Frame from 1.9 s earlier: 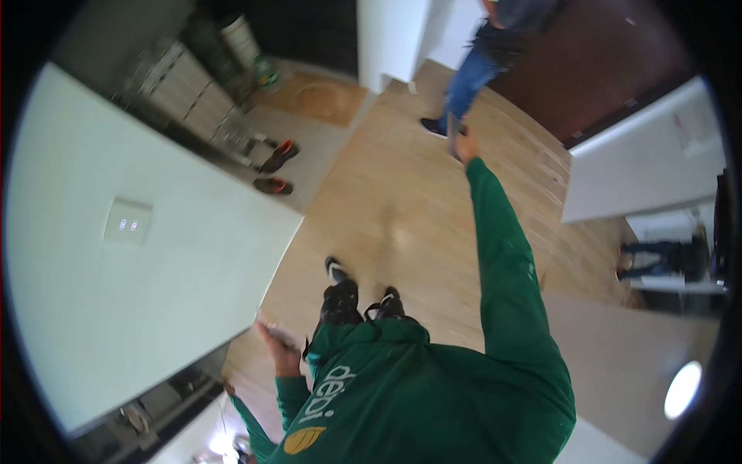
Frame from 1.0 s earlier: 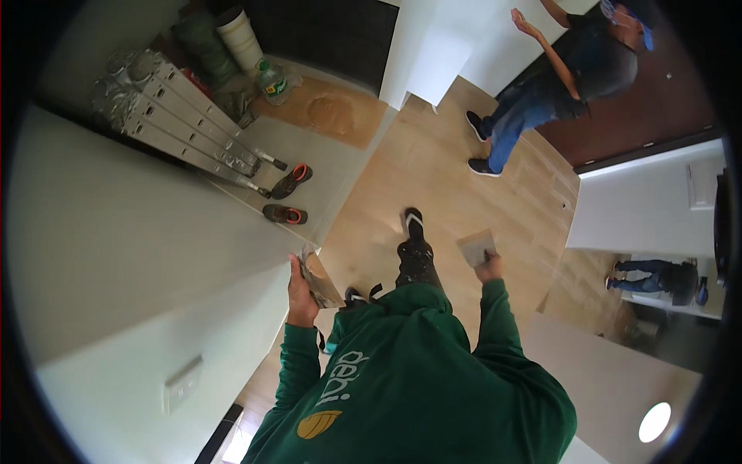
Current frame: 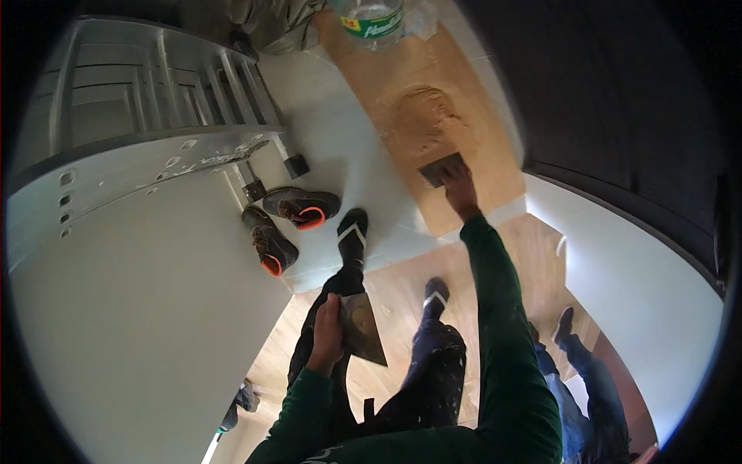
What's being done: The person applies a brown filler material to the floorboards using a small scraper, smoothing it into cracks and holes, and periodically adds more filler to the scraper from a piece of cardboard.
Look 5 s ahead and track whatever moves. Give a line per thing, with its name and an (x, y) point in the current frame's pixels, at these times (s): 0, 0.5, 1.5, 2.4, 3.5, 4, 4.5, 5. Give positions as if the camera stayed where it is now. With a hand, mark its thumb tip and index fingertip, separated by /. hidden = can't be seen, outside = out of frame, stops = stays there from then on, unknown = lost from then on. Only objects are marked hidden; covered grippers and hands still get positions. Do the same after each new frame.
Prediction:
metal scraper blade: (442, 169) (440, 181) hidden outside (613, 414) (652, 415) hidden (624, 433)
metal scraper blade with brown filler: (361, 328) (339, 312) hidden hidden outside outside hidden (575, 438)
left hand: (329, 295)/(353, 300) (308, 281)/(336, 279) unknown

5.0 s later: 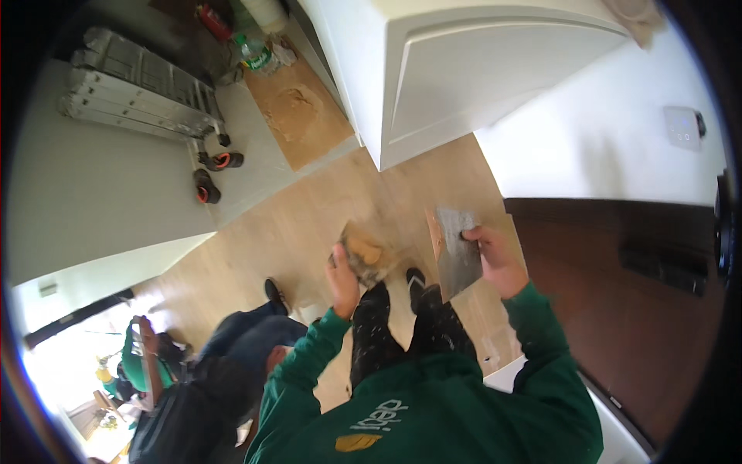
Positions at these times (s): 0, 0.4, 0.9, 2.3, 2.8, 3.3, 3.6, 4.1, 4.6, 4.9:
metal scraper blade: (456, 249) (432, 192) (422, 151) (415, 159) (422, 180) (424, 200) (423, 164) (420, 159) (417, 154) (416, 152)
metal scraper blade with brown filler: (366, 254) (336, 276) (298, 273) (288, 272) (304, 254) (305, 263) (301, 278) (298, 280) stops
left hand: (339, 248)/(353, 241) (320, 267)/(328, 260) (293, 269)/(296, 256) (292, 271)/(291, 266) (301, 255)/(309, 260) (305, 260)/(311, 272) (295, 271)/(302, 278) (292, 280)/(297, 280) (291, 280)/(294, 275) (291, 282)/(292, 273)
right hand: (468, 234)/(447, 228) (435, 194)/(432, 192) (417, 155)/(417, 149) (415, 167)/(420, 159) (423, 190)/(426, 180) (428, 209)/(430, 198) (431, 170)/(427, 163) (415, 140)/(415, 129) (418, 144)/(419, 134) (419, 149)/(415, 145)

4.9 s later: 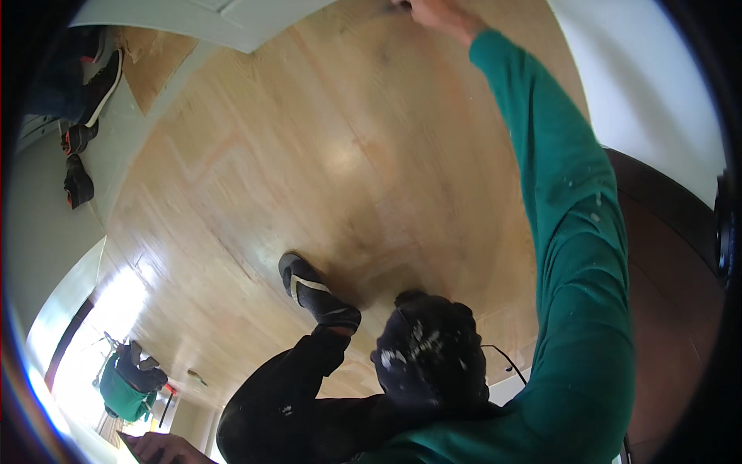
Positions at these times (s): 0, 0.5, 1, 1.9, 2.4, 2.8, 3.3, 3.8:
metal scraper blade: (397, 7) (492, 178) (511, 252) (417, 26) (410, 16) (405, 10) (495, 203) (508, 278)
metal scraper blade with brown filler: (136, 447) (137, 446) (133, 413) (167, 445) (142, 444) (143, 445) (120, 423) (183, 279)
left hand: (133, 441)/(125, 424) (119, 439)/(100, 410) (106, 399)/(94, 380) (140, 426)/(150, 429) (140, 438)/(147, 452) (126, 433)/(132, 437) (99, 412)/(96, 410) (135, 340)/(124, 284)
right hand: outside (497, 195)/(486, 184) (518, 258)/(513, 240) (429, 45)/(397, 20) outside (416, 8)/outside (496, 218)/(489, 201) (563, 253)/(537, 231)

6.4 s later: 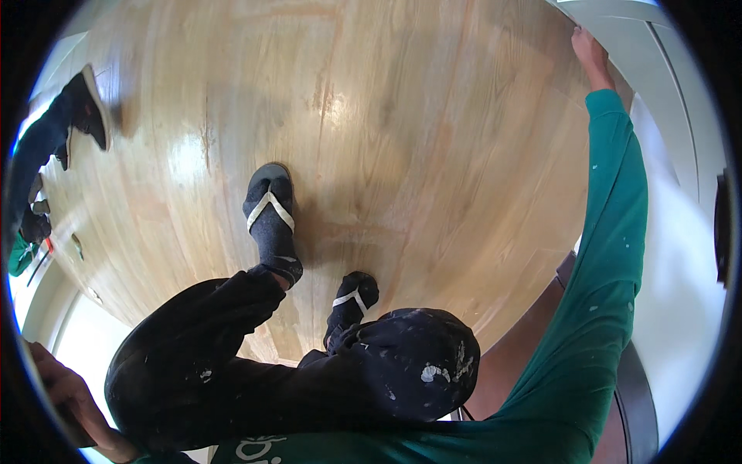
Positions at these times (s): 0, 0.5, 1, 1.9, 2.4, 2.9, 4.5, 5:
metal scraper blade: hidden hidden (542, 94) outside (626, 425) (556, 433) (547, 98) (568, 29)
right hand: (578, 25)/(580, 16) (577, 37)/(571, 24) (551, 100)/(544, 86) unknown

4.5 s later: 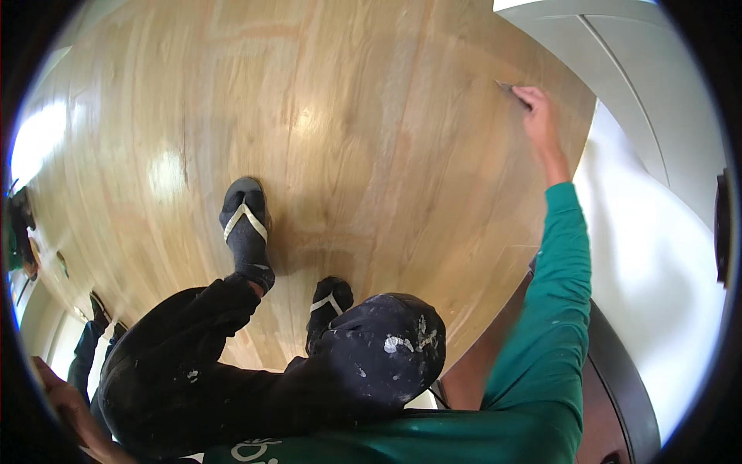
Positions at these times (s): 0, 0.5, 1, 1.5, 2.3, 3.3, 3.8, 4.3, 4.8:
metal scraper blade: (512, 93) (534, 23) (501, 115) (454, 236) (556, 396) (517, 333) (438, 258) (405, 287) (403, 319)
metal scraper blade with brown filler: hidden hidden hidden hidden outside (342, 381) (149, 321) (102, 242) (77, 166)
right hand: (532, 99)/(520, 82) (539, 34)/(533, 23) (508, 125)/(501, 106) (451, 247)/(452, 233) (493, 416)/(543, 447) (520, 342)/(522, 325) (428, 269)/(445, 256) (399, 302)/(416, 291) (388, 323)/(405, 316)

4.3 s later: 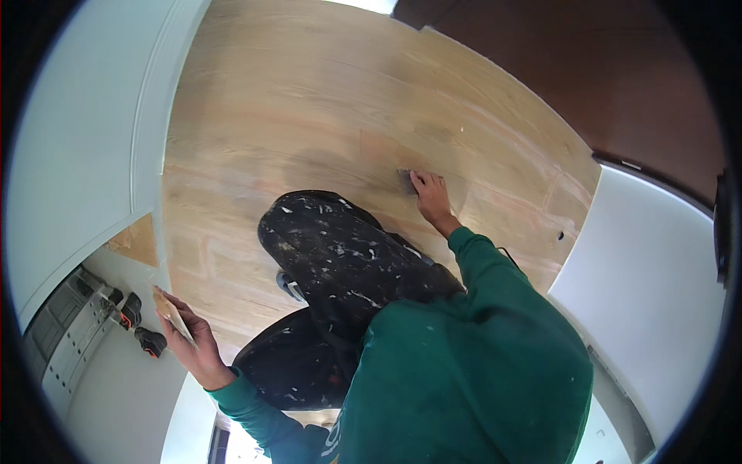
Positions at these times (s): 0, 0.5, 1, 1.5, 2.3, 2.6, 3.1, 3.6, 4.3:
metal scraper blade: (409, 181) (461, 185) (464, 178) (338, 127) (310, 119) (326, 123) (310, 116) (444, 165) (488, 210)
metal scraper blade with brown filler: (174, 317) (168, 314) (170, 313) (176, 328) (188, 343) (190, 350) (188, 349) (170, 331) (174, 317)
left hand: (162, 313)/(158, 289) (161, 310)/(158, 286) (162, 307)/(158, 282) (169, 326)/(160, 299) (174, 342)/(164, 314) (174, 345)/(165, 317) (173, 347)/(163, 320) (161, 327)/(155, 299) (165, 315)/(157, 289)
right hand: (425, 189)/(416, 171) (459, 201)/(457, 182) (458, 190)/(462, 183) (330, 141)/(343, 133) (323, 116)/(305, 121) (339, 123)/(323, 127) (319, 113)/(303, 117) (455, 171)/(437, 165) (500, 212)/(488, 206)

